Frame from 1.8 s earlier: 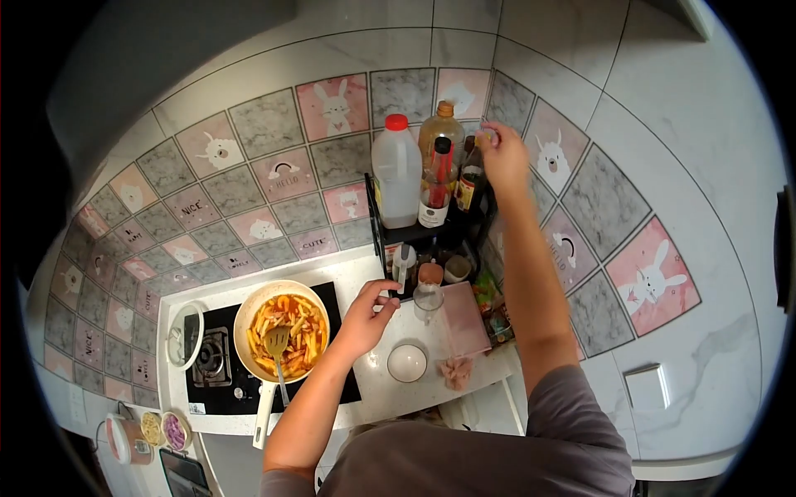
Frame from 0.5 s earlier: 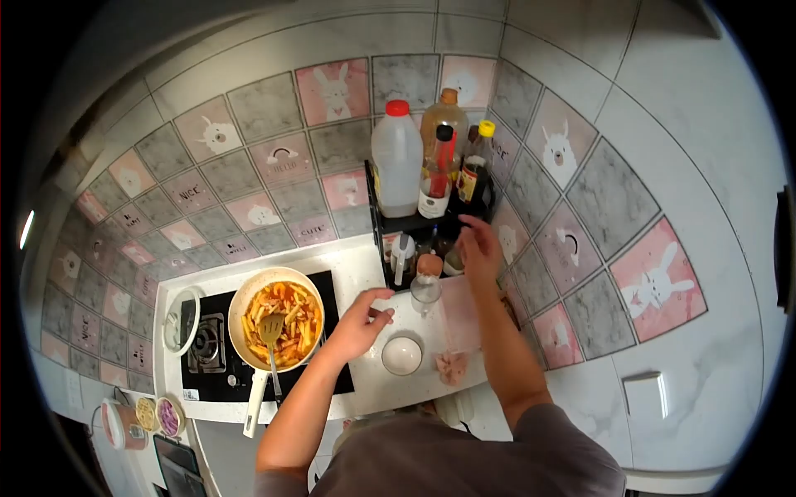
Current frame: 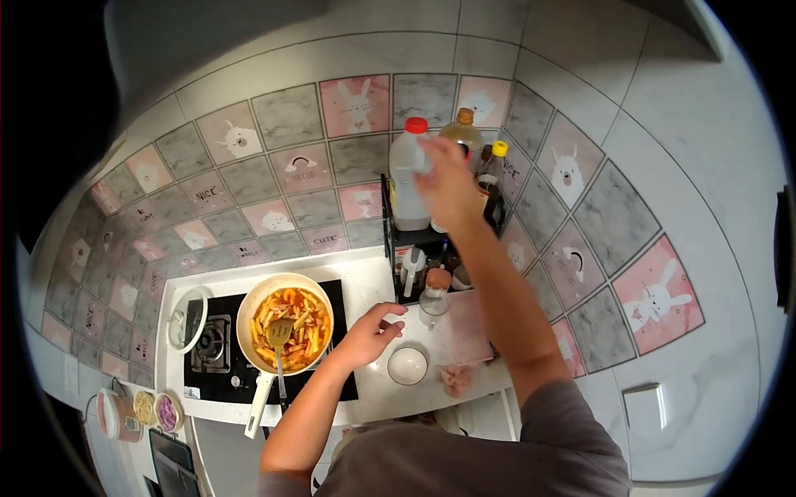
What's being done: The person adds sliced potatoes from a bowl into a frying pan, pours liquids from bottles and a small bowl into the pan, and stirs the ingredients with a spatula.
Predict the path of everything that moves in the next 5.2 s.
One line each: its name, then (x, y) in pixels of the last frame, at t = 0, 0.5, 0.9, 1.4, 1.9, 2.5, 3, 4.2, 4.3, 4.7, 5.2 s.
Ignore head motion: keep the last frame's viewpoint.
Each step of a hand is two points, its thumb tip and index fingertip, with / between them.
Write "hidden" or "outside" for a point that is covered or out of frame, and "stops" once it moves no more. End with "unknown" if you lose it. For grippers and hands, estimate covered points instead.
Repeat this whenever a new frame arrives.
slotted metal spatula with black handle: (280, 360) (280, 360) (280, 360) (280, 360) (280, 360) (280, 360) (293, 371) (285, 346) (289, 344) (292, 326) (329, 328)
left hand: (402, 327)/(405, 313) (389, 332)/(394, 319) (381, 348)/(385, 335) (297, 391)/(302, 379) (283, 399)/(286, 384) (249, 395)/(245, 385) (258, 412)/(261, 406) (256, 402)/(267, 410) stops
right hand: (418, 177)/(423, 143) (409, 233)/(414, 215) (401, 327)/(398, 307) (358, 392)/(352, 386) (440, 349)/(441, 336) (291, 408)/(300, 402) (281, 422)/(300, 413) (288, 376)/(297, 365) (288, 371)/(295, 360) (294, 360)/(298, 340) (322, 330)/(343, 342)

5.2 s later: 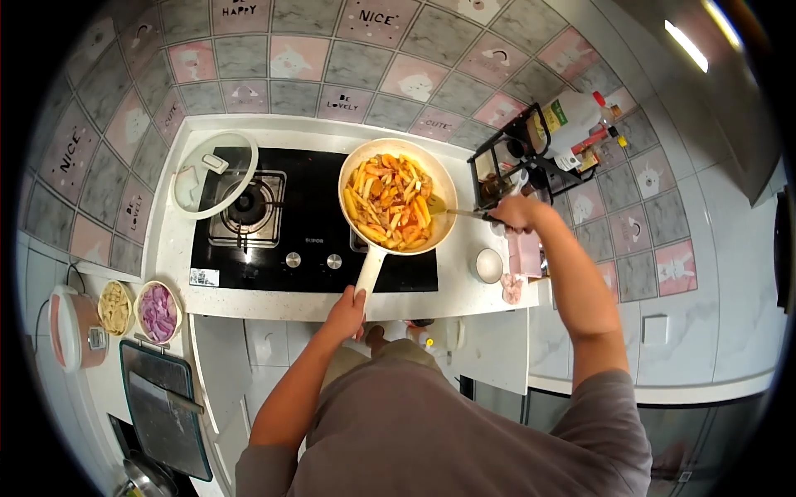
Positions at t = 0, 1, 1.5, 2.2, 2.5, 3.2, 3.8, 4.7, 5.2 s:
slotted metal spatula with black handle: (463, 212) (481, 202) (443, 217) (454, 205) (465, 198) (441, 212) (423, 213) (444, 190) (418, 191)
right hand: (487, 213)/(501, 229) (513, 208)/(525, 206) (471, 222)/(475, 237) (497, 224)/(499, 210) (525, 226)/(524, 209) (485, 220)/(483, 210) (478, 241)/(465, 222) (469, 235)/(468, 218) (430, 228)/(430, 215)

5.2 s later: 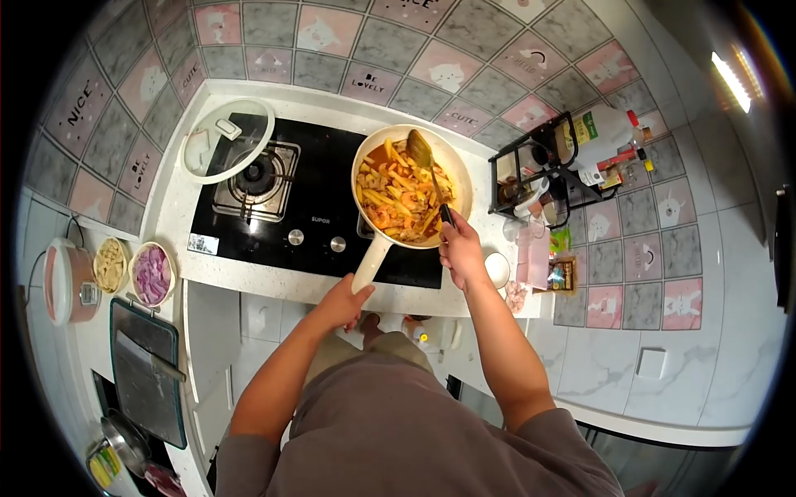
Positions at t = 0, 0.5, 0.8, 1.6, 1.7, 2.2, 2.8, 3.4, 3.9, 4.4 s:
slotted metal spatula with black handle: (435, 184) (442, 185) (434, 182) (435, 217) (443, 214) (423, 190) (462, 217) (476, 192) (450, 187) (472, 183)
left hand: (373, 289)/(362, 288) (374, 290)/(363, 286) (367, 301)/(361, 285) (364, 304)/(360, 287) (364, 304)/(361, 287) (359, 303)/(361, 283) (358, 304)/(358, 284) (372, 291)/(362, 291) stops
right hand: (443, 224)/(444, 210) (460, 241)/(461, 220) (443, 228)/(441, 213) (485, 250)/(476, 228) (498, 242)/(490, 225) (462, 226)/(456, 215) (515, 235)/(506, 217) (529, 185)/(515, 178) (495, 186)/(482, 177) (517, 160)/(506, 155)

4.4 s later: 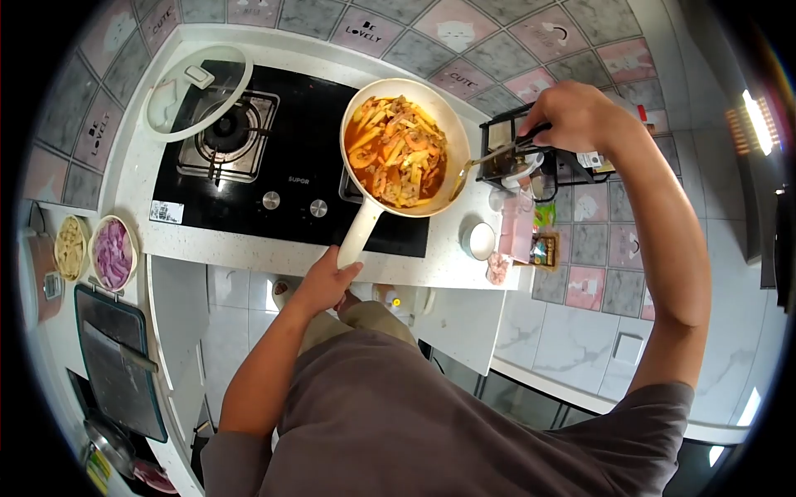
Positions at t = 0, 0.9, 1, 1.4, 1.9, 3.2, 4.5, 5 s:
slotted metal spatula with black handle: (490, 155) (470, 166) (470, 172) (492, 190) (491, 176) (462, 167) (438, 133) (447, 136)
right hand: (545, 139)/(531, 130) (531, 176)/(516, 162) (531, 186)/(516, 170) (552, 210)/(539, 192) (556, 200)/(543, 183) (539, 164)/(521, 152) (501, 174)/(494, 150) (477, 193)/(477, 169)

